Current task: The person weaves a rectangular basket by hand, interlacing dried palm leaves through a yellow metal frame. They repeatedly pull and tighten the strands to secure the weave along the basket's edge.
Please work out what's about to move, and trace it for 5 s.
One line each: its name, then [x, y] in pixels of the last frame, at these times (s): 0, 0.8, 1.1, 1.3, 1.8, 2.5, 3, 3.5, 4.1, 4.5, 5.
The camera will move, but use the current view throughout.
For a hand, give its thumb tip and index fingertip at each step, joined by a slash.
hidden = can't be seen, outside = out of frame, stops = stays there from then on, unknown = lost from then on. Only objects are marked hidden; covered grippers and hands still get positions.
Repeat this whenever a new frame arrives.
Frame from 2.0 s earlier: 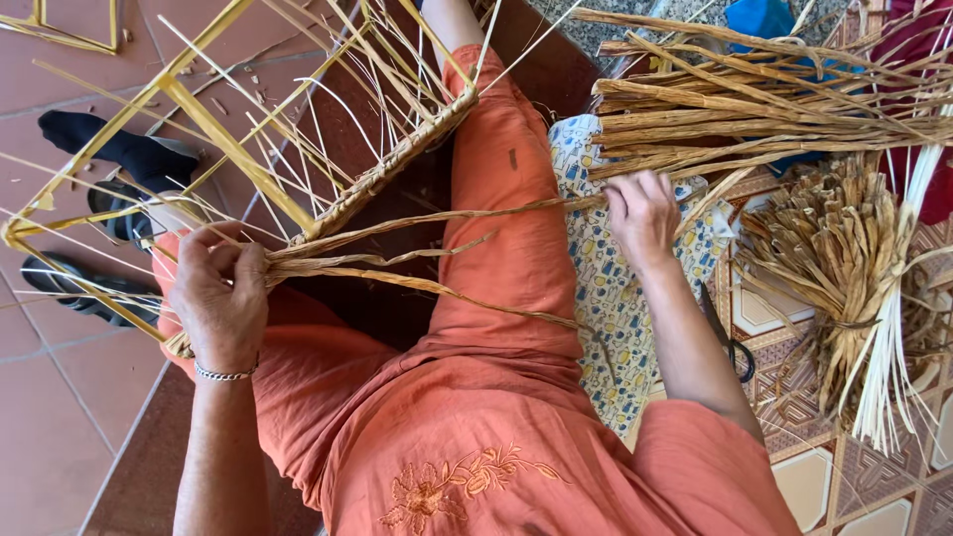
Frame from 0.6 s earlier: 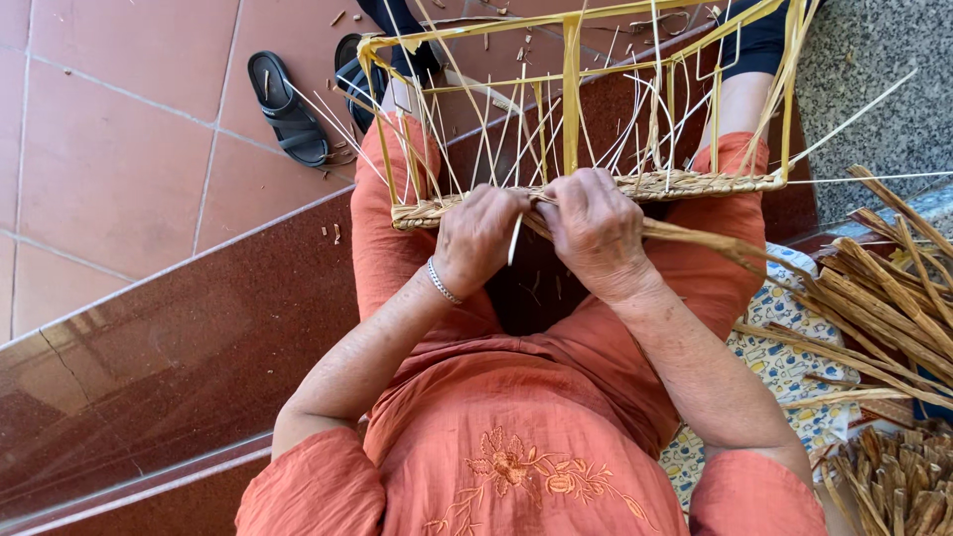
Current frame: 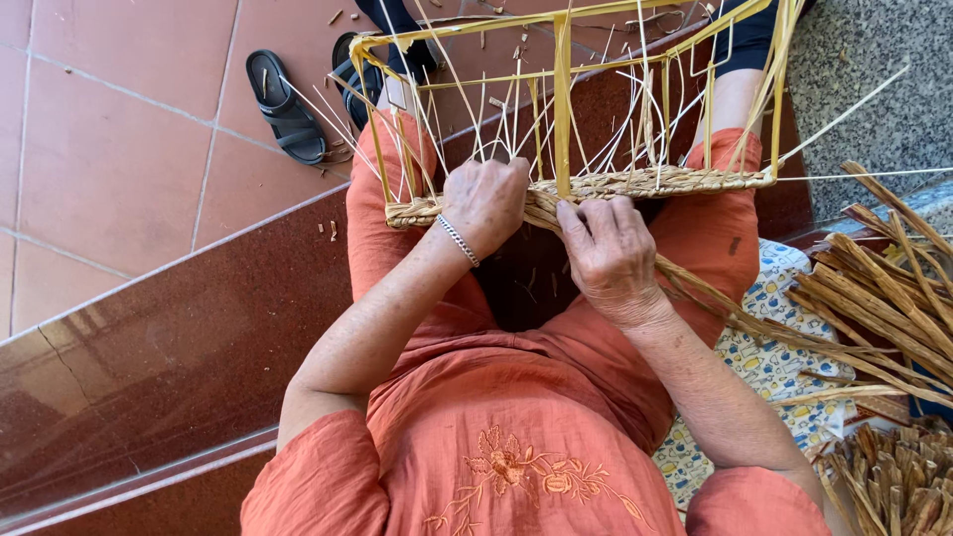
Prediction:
bunch of dried palm weaving strands: [685, 283] [638, 243] [642, 249] [646, 227] [636, 237] [698, 243] [553, 72] [552, 51] [586, 151] [574, 155] [683, 252]
left hand: [510, 187]/[506, 187] [558, 208]/[541, 192] [542, 198]/[548, 174] [533, 212]/[541, 197] [542, 177]/[527, 169] [530, 220]/[557, 177] [547, 176]/[523, 135] [548, 181]/[550, 181] [545, 201]/[553, 171] [540, 206]/[553, 178] [527, 216]/[554, 178]
right hand: [565, 223]/[562, 202] [593, 204]/[596, 204] [592, 183]/[594, 175] [559, 194]/[576, 179] [582, 204]/[603, 212] [694, 257]/[698, 227] [589, 167]/[573, 161] [562, 127]/[542, 102] [585, 223]/[597, 218] [587, 231]/[591, 220] [795, 279]/[769, 269]

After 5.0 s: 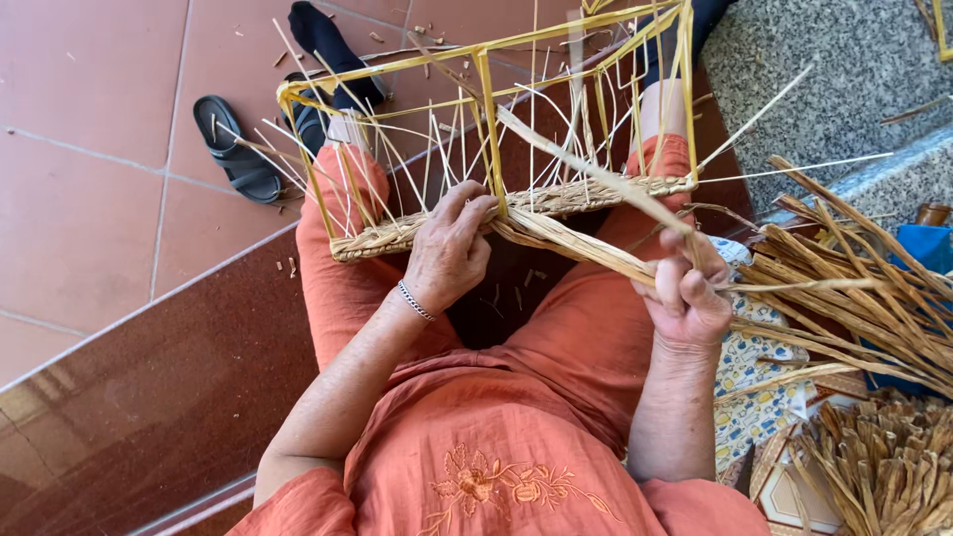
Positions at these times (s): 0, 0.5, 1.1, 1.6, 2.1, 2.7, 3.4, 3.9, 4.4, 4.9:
yellow metal basket frame with woven edge: [494, 137] [493, 137] [495, 135] [489, 138] [494, 136] [488, 155] [494, 158] [507, 147] [502, 141] [497, 135]
bunch of dried palm weaving strands: [618, 256] [651, 238] [632, 242] [633, 244] [623, 247] [589, 292] [602, 297] [627, 269] [650, 247] [639, 244]
left hand: [473, 236]/[492, 198] [508, 208]/[506, 193] [525, 189]/[521, 184] [540, 244]/[528, 217] [521, 231]/[524, 220] [515, 195]/[518, 177] [513, 210]/[515, 194] [520, 228]/[523, 225] [526, 225]/[530, 216] [528, 195]/[531, 179]
right hand: [721, 272]/[697, 264] [848, 282]/[821, 264] [557, 272]/[564, 253] [585, 205]/[591, 201] [539, 207]/[562, 197] [635, 324]/[637, 349] [723, 318]/[726, 317] [584, 255]/[599, 243] [541, 214]/[553, 211] [572, 255]/[589, 245]

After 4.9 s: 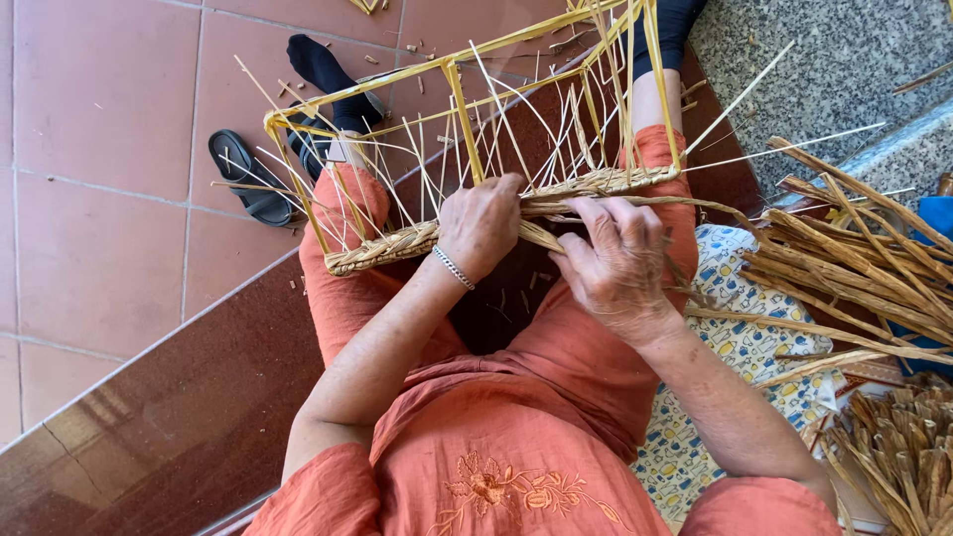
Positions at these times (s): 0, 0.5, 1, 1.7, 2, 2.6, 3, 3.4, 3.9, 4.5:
bunch of dried palm weaving strands: [625, 238] [607, 231] [672, 223] [663, 223] [671, 218] [661, 246] [641, 233] [677, 228] [704, 205] [653, 265]
left hand: [513, 198]/[515, 181] [507, 213]/[533, 180] [553, 235]/[543, 205] [526, 223]/[536, 205] [531, 216]/[528, 208] [536, 192]/[538, 172] [541, 219]/[565, 180] [576, 232]/[568, 201] [560, 221]/[555, 206] [566, 175]/[552, 160]
right hand: [556, 255]/[570, 242] [554, 266]/[560, 228] [595, 199]/[608, 203] [574, 207]/[597, 187] [552, 191]/[582, 185] [589, 232]/[595, 205] [597, 233]/[598, 209] [595, 209]/[606, 200] [583, 206]/[607, 189] [590, 207]/[603, 214]

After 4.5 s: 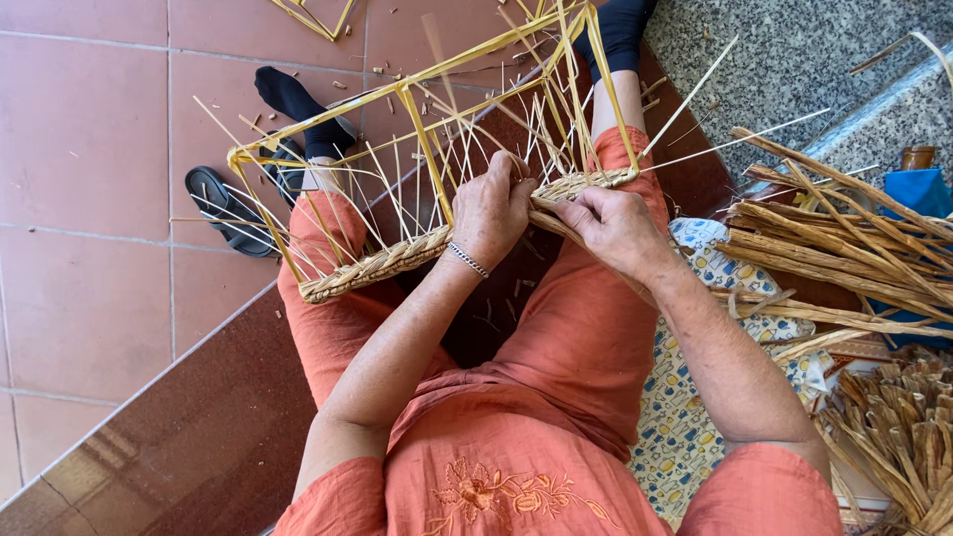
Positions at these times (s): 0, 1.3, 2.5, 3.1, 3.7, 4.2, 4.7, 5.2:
bunch of dried palm weaving strands: [625, 261] [701, 209] [702, 195] [681, 195] [709, 200] [723, 178] [717, 189] [695, 211]
left hand: [533, 180]/[518, 166] [566, 227]/[557, 201] [561, 185]/[546, 183] [563, 176]/[540, 164] [580, 212]/[590, 174] [583, 189]/[586, 166] [577, 190]/[577, 181] [580, 169]/[578, 155]
right hand: [558, 209]/[572, 214] [600, 181]/[616, 177] [588, 186]/[616, 179] [596, 211]/[616, 197] [598, 191]/[596, 174] [605, 162]/[616, 157] [595, 181]/[625, 174] [774, 236]/[779, 236]

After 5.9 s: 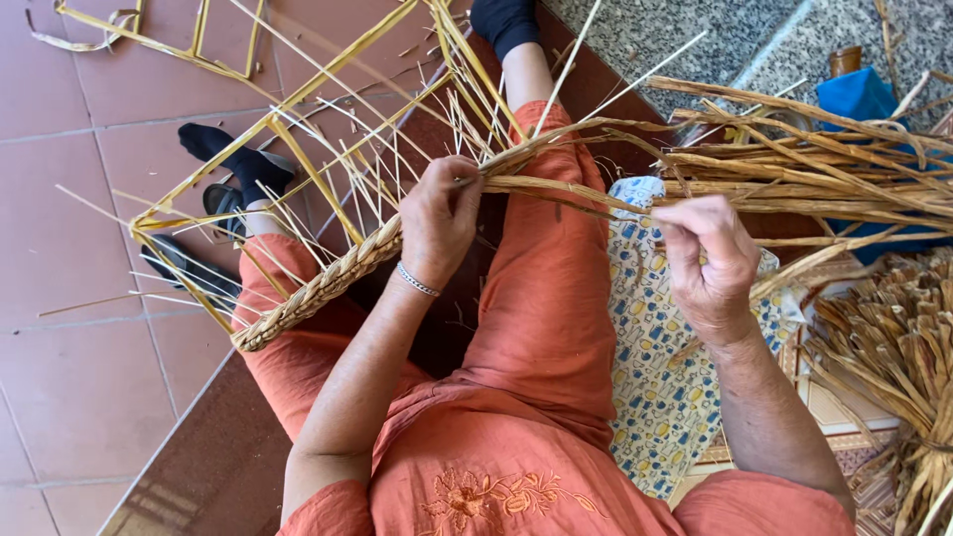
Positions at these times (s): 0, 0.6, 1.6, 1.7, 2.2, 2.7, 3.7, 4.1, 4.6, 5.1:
yellow metal basket frame with woven edge: [331, 179] [329, 169] [336, 169] [338, 168] [335, 167] [334, 163] [330, 174] [328, 171] [328, 167] [334, 159]
bunch of dried palm weaving strands: [588, 179] [603, 138] [602, 149] [604, 152] [635, 119] [634, 116] [635, 138] [609, 138] [594, 20] [480, 38]
left hand: [478, 177]/[467, 171] [482, 202]/[486, 187] [479, 153]/[477, 145] [487, 154]/[488, 137] [527, 168]/[503, 151] [501, 166]/[496, 159] [493, 137]/[457, 84] [500, 143]/[485, 132] [514, 119]/[504, 118] [510, 110]/[501, 112]
right hand: [662, 221]/[664, 219] [494, 167]/[507, 157] [532, 195]/[536, 162] [546, 197]/[543, 171] [534, 123]/[543, 118] [499, 134]/[533, 111] [577, 157]/[575, 141] [586, 190]/[585, 171] [537, 23]/[534, 15] [484, 79]/[468, 70]

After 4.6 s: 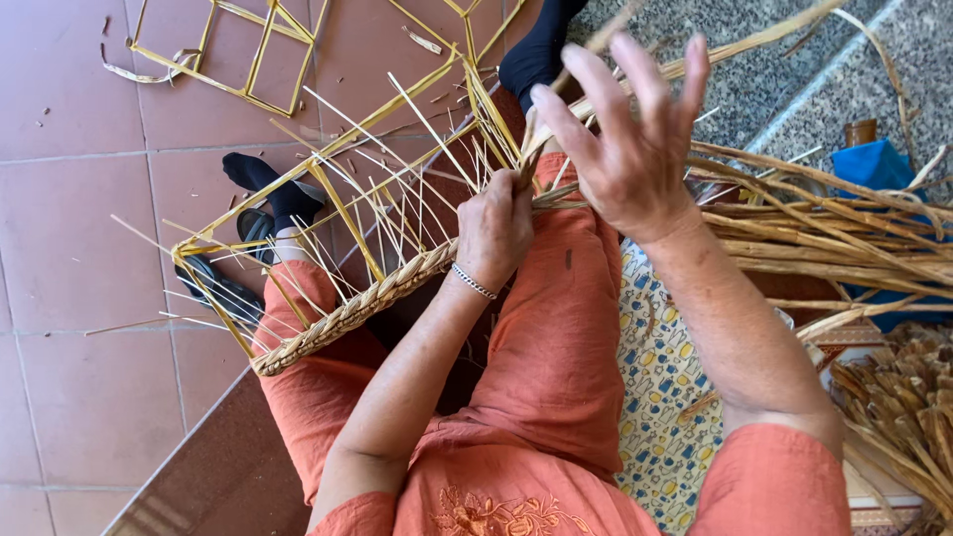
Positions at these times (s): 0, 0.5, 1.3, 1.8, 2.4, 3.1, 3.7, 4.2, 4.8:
yellow metal basket frame with woven edge: [354, 216] [361, 208] [364, 208] [369, 200] [356, 216] [324, 202] [260, 246] [305, 263] [227, 327]
bunch of dried palm weaving strands: [610, 104] [504, 108] [534, 123] [612, 168] [641, 174] [647, 229] [438, 419] [391, 507] [399, 422]
left hand: [532, 182]/[523, 180] [529, 172]/[520, 173] [518, 231]/[516, 195] [511, 242]/[513, 197] [452, 268]/[452, 232] [494, 158]/[483, 192] [217, 346]/[229, 344] [233, 380]/[261, 383] [247, 476]/[194, 449]
right hand: [556, 109]/[554, 103] [506, 146]/[492, 135] [543, 114]/[528, 140] [631, 103]/[612, 115] [659, 134]/[630, 131] [656, 215]/[628, 205] [435, 419]/[429, 395] outside/[345, 521] [409, 393]/[397, 376]

